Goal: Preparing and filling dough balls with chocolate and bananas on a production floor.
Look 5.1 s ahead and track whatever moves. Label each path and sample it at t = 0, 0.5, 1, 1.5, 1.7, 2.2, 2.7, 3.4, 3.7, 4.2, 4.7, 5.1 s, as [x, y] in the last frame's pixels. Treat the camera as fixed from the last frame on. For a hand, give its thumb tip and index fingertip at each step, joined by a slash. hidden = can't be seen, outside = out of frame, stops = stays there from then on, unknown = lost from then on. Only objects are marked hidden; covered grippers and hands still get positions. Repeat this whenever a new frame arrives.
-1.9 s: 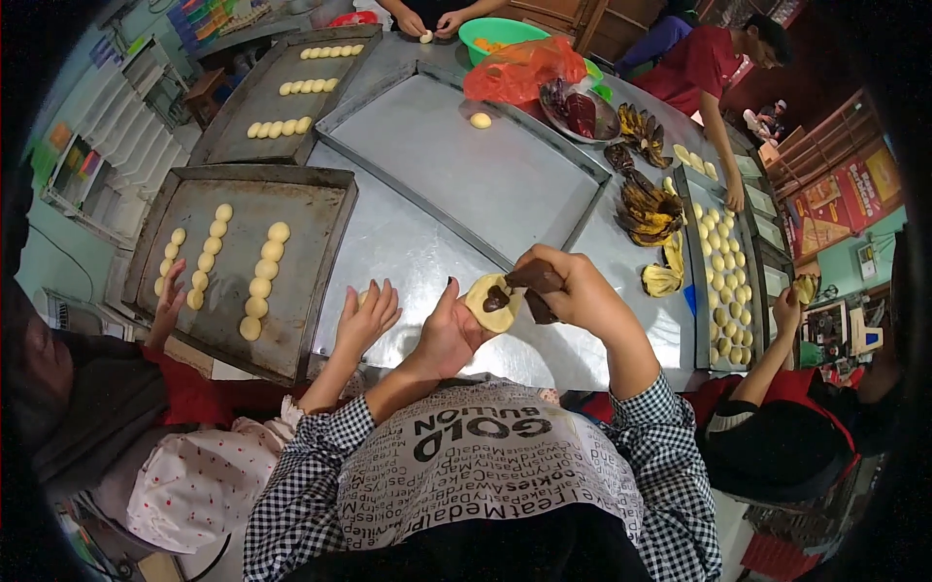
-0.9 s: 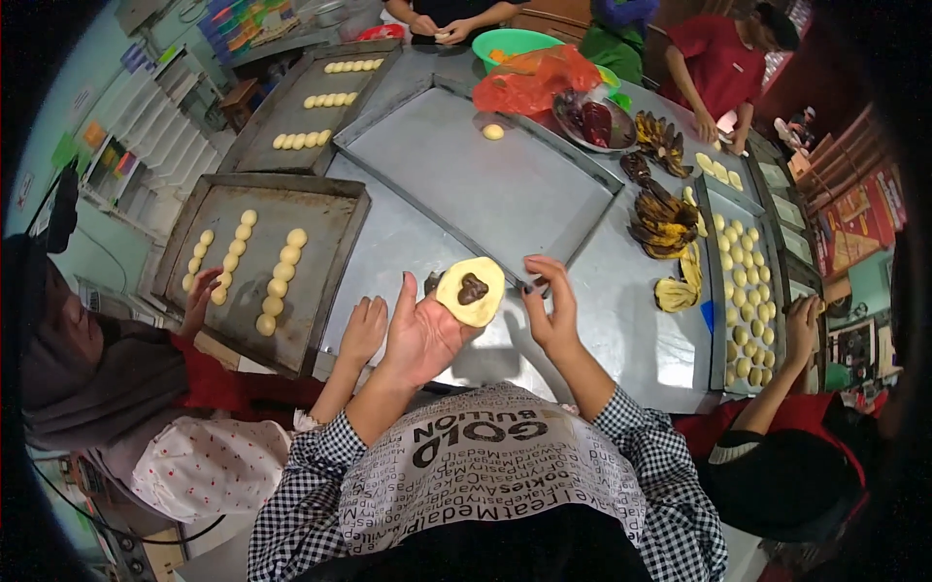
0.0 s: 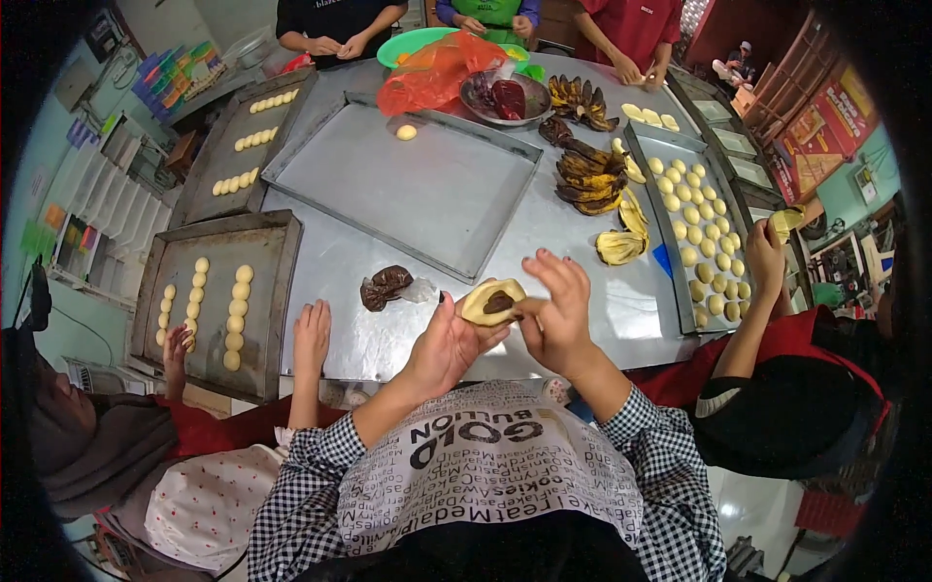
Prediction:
chocolate-filled dough ball: [491, 303] [480, 318] [485, 327] [478, 329] [478, 331] [466, 333] [457, 325] [444, 322] [442, 314] [431, 322] [441, 314] [448, 320]
left hand: [443, 288]/[500, 284] [486, 330]/[485, 292] [485, 335]/[494, 304] [457, 329]/[484, 309] [447, 330]/[491, 312] [421, 314]/[470, 304] [424, 327]/[459, 301] [390, 317]/[443, 295] [385, 321]/[435, 291] [376, 304]/[443, 291] [391, 301]/[447, 283] [404, 291]/[450, 275]
right hand: [516, 313]/[517, 306] [508, 309]/[504, 294] [512, 328]/[510, 315] [500, 337]/[502, 320] [484, 342]/[491, 315] [485, 340]/[482, 328] [466, 336]/[471, 317] [459, 319]/[457, 312] [449, 320]/[452, 308] [445, 318]/[445, 306] [450, 325]/[454, 310] [458, 323]/[463, 310]

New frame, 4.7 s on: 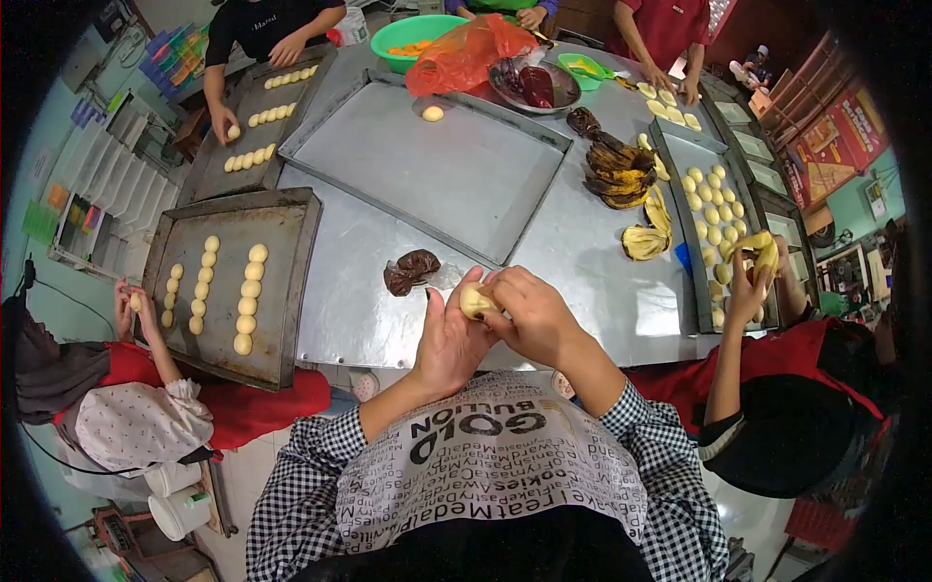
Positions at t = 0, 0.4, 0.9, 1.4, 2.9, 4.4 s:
chocolate-filled dough ball: [478, 301] [485, 307] [494, 303] [519, 303] [502, 329] [519, 337]
left hand: [426, 286]/[483, 269] [438, 275]/[486, 260] [472, 277]/[505, 277] [479, 261]/[521, 260] [469, 304]/[497, 280] [499, 306]/[529, 292]
right hand: [487, 312]/[492, 298] [497, 311]/[504, 298] [509, 303]/[505, 278] [534, 304]/[532, 292] [524, 332]/[524, 324] [534, 343]/[523, 325]

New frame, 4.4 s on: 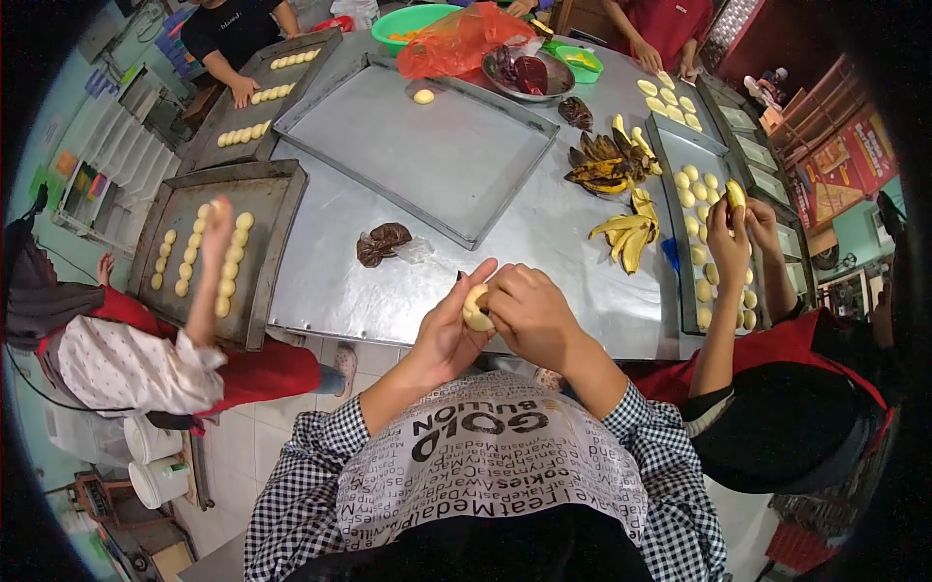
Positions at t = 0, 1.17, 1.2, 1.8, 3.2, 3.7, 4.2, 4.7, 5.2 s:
chocolate-filled dough ball: [479, 308] [487, 301] [488, 303] [486, 302] [522, 284] hidden hidden hidden hidden
left hand: [460, 274]/[496, 264] [460, 273]/[489, 253] [463, 275]/[490, 254] [468, 270]/[503, 262] [412, 295]/[422, 275] [421, 306]/[430, 287] [406, 295]/[412, 277] [413, 287]/[419, 269] [421, 281]/[427, 263]
right hand: [494, 316]/[482, 294] [509, 305]/[509, 296] [508, 305]/[507, 295] [507, 315]/[501, 297] [521, 291]/[521, 264] [503, 279]/[504, 275] [506, 279]/[508, 276] stops

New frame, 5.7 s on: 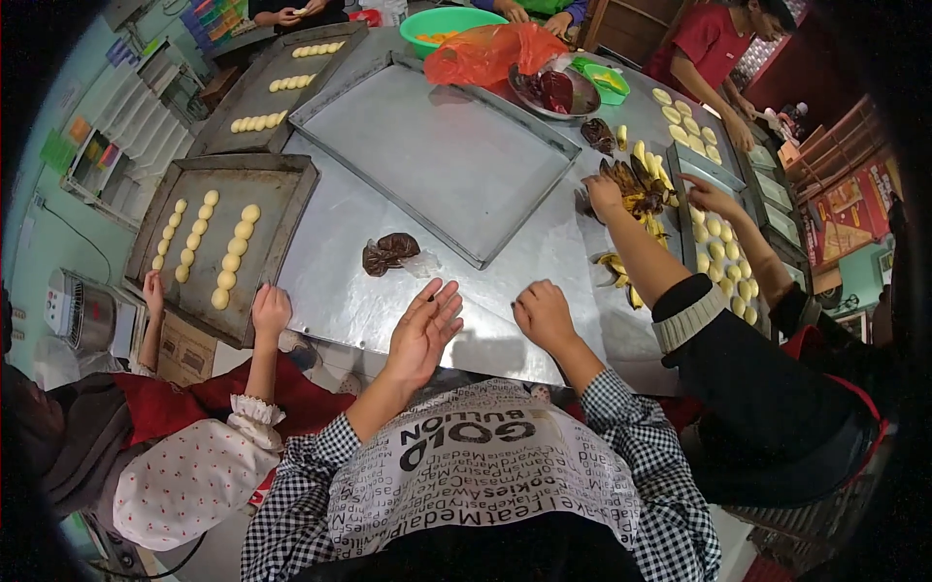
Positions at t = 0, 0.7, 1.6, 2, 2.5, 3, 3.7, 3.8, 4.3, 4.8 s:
chocolate-filled dough ball: hidden hidden [550, 302] [462, 300] [357, 270] [291, 232] [213, 213] [211, 217] [201, 199] [195, 198]
left hand: [433, 301]/[441, 283] [439, 306]/[448, 286] [373, 312]/[379, 290] [243, 325]/[233, 302] [207, 339]/[202, 320] [216, 324]/[203, 333] [252, 337]/[236, 319] [249, 332]/[231, 315] [192, 312]/[174, 321] [201, 322]/[194, 318]
right hand: [517, 307]/[523, 304] [514, 315]/[519, 314] [548, 297]/[543, 295] [463, 290]/[450, 291] [358, 261]/[350, 268] [290, 223]/[287, 232] [211, 207]/[217, 212] [210, 212]/[215, 218] [199, 205]/[207, 204] [194, 202]/[202, 194]

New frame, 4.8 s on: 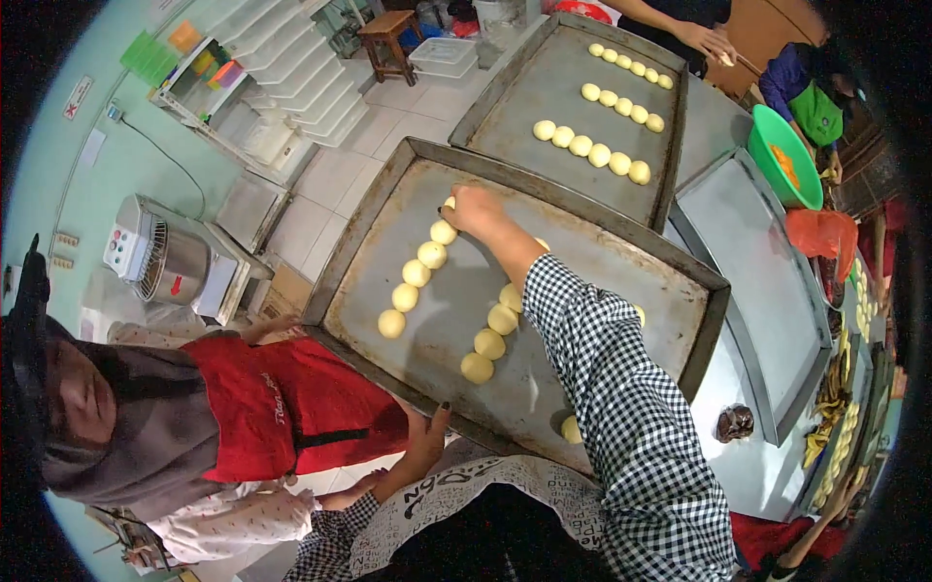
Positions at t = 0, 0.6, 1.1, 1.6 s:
left hand: [442, 410]/[410, 387] [454, 422]/[440, 399] [336, 438]/[348, 425] [411, 410]/[376, 377]
right hand: [444, 211]/[455, 200] [447, 193]/[455, 198] [461, 185]/[469, 192] [460, 193]/[462, 188]

